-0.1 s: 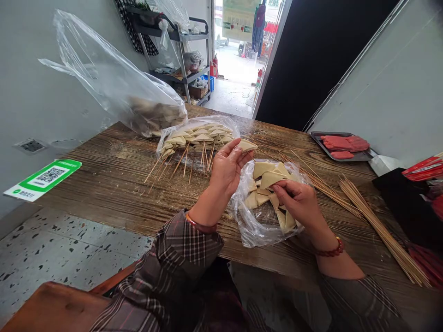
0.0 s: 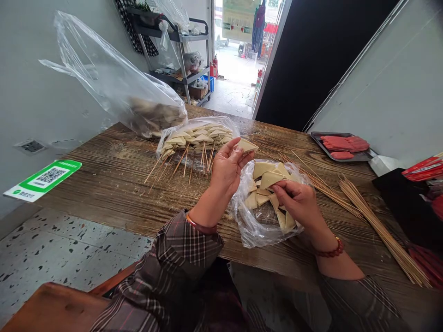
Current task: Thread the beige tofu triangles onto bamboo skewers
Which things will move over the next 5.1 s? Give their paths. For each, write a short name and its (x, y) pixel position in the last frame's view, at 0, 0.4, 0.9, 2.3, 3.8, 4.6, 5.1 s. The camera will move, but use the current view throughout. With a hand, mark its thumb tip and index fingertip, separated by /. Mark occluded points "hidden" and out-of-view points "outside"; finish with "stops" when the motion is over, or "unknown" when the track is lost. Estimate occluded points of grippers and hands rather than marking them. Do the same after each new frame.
beige tofu triangle: (247, 145) (249, 147) (250, 148) (255, 153) (256, 156) (250, 154) (251, 155)
left hand: (243, 148)/(241, 139) (248, 149)/(245, 137) (253, 148)/(246, 142) (257, 148)/(258, 150) (255, 144)/(262, 150) (262, 152)/(259, 150) (265, 154)/(262, 151)

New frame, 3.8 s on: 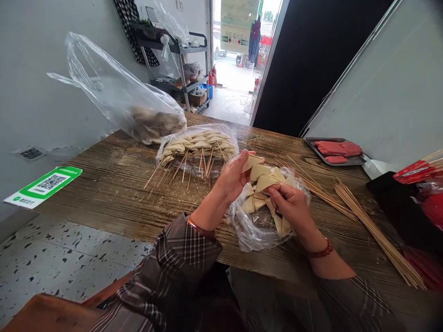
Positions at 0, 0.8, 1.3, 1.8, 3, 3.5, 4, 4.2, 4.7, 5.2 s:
bamboo skewer with tofu triangles: (264, 179) (261, 177) (260, 179) (260, 178) (210, 145) (206, 140) (209, 143) hidden hidden hidden
beige tofu triangle: (253, 161) (247, 160) (248, 161) (246, 161) (199, 140) (198, 139) hidden hidden hidden hidden
left hand: (251, 151)/(258, 156) (258, 158)/(255, 156) (260, 160)/(258, 157) (254, 157)/(255, 157) (273, 196)/(272, 197) (272, 176)/(278, 175) unknown
right hand: (267, 189)/(266, 198) (266, 191)/(260, 192) (266, 191)/(260, 193) (267, 192)/(261, 191) (212, 149)/(218, 155) (208, 141)/(211, 147) (222, 139)/(226, 145) (266, 145)/(269, 150) (313, 174)/(313, 178) (303, 166)/(302, 166)

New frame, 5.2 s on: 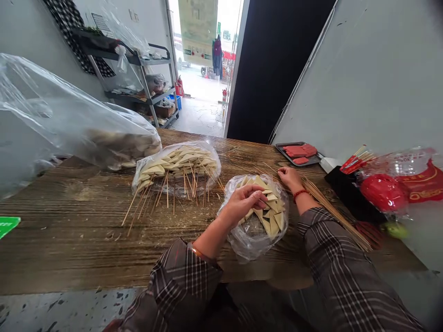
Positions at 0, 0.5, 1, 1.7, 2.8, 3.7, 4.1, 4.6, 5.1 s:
bamboo skewer: hidden hidden (258, 135) (294, 196) (275, 168) (277, 198) (272, 201) (271, 206) (272, 206)
beige tofu triangle: hidden hidden hidden (251, 184) (270, 181) (256, 183) (250, 185) stops
left hand: (266, 192)/(265, 192) (264, 191)/(264, 191) (262, 188)/(263, 189) (255, 181)/(253, 179) (274, 187)/(269, 179) (261, 181)/(253, 176) (253, 183)/(252, 178) (251, 181)/(250, 179) (250, 182)/(252, 177)
right hand: (279, 171)/(278, 171) (248, 171)/(248, 171) (257, 140)/(255, 141) (290, 175)/(289, 174) (273, 167)/(272, 169) (271, 189)/(262, 187) (270, 199)/(259, 193) (267, 206)/(257, 197) (267, 205)/(258, 195)

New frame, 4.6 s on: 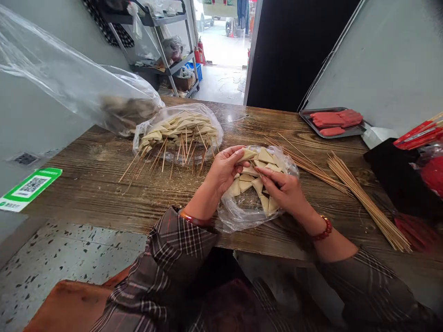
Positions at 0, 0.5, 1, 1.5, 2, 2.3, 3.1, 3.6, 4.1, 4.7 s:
beige tofu triangle: (247, 155) (249, 154) (249, 156) (253, 157) (256, 158) (255, 157) (255, 157) (258, 159) (259, 160) (254, 155)
left hand: (246, 151)/(246, 148) (245, 152)/(249, 146) (246, 153)/(250, 147) (253, 154)/(253, 148) (259, 157)/(257, 152) (258, 156)/(256, 151) (260, 157)/(257, 149) (258, 156)/(262, 156) (259, 156)/(263, 157) (254, 150)/(257, 152)

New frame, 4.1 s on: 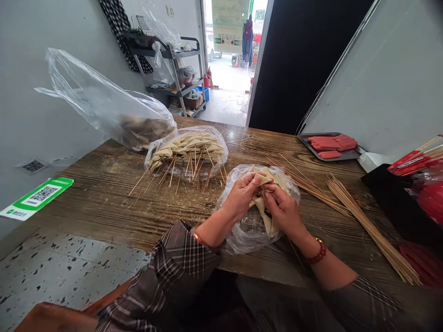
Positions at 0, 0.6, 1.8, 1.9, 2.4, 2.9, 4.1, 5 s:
bamboo skewer: (273, 200) (272, 200) (294, 190) (294, 189) (279, 196) (274, 196) stops
beige tofu triangle: (263, 180) (259, 175) (287, 169) (288, 168) (269, 181) (264, 186) stops
beige tofu triangle: hidden hidden hidden (272, 181) (252, 162) (247, 164) (250, 166) (258, 171)
left hand: (264, 176)/(267, 177) (259, 171)/(261, 172) (273, 190)/(278, 190) (272, 186)/(276, 186) (252, 163)/(250, 164) (245, 163)/(248, 160) (250, 164)/(250, 161) (261, 170)/(260, 167)
right hand: (265, 194)/(259, 189) (265, 195)/(259, 193) (288, 178)/(281, 177) (290, 179)/(282, 177) (274, 194)/(267, 192) (269, 198)/(263, 195) stops

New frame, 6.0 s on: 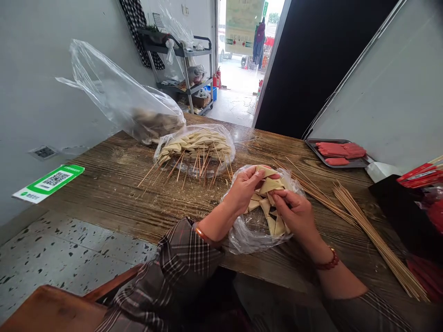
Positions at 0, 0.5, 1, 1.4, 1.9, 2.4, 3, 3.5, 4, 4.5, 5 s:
bamboo skewer: (278, 196) (279, 196) (271, 194) (278, 196) (298, 180) (293, 180) (293, 180) (275, 195) stops
beige tofu triangle: (271, 185) (271, 186) (261, 177) (270, 184) (295, 172) (290, 174) (291, 175) (271, 188) stops
beige tofu triangle: (267, 172) (270, 174) (258, 166) (268, 174) (289, 161) (286, 162) (285, 162) (263, 179) stops
beige tofu triangle: hidden hidden hidden hidden hidden hidden (263, 168) (247, 160) stops
left hand: (269, 169)/(272, 171) (273, 173)/(276, 174) (262, 163)/(263, 167) (272, 172)/(275, 174) (272, 191)/(269, 193) (267, 189)/(272, 186) (263, 166)/(261, 163) (244, 159)/(244, 154) (242, 159)/(242, 154) (242, 159)/(244, 154) (246, 160)/(245, 152)
right hand: (273, 197)/(268, 197) (272, 194)/(268, 198) (273, 197)/(265, 194) (273, 195)/(264, 194) (295, 185)/(288, 181) (292, 185)/(284, 182) (293, 188)/(286, 184) (277, 201)/(270, 198) stops

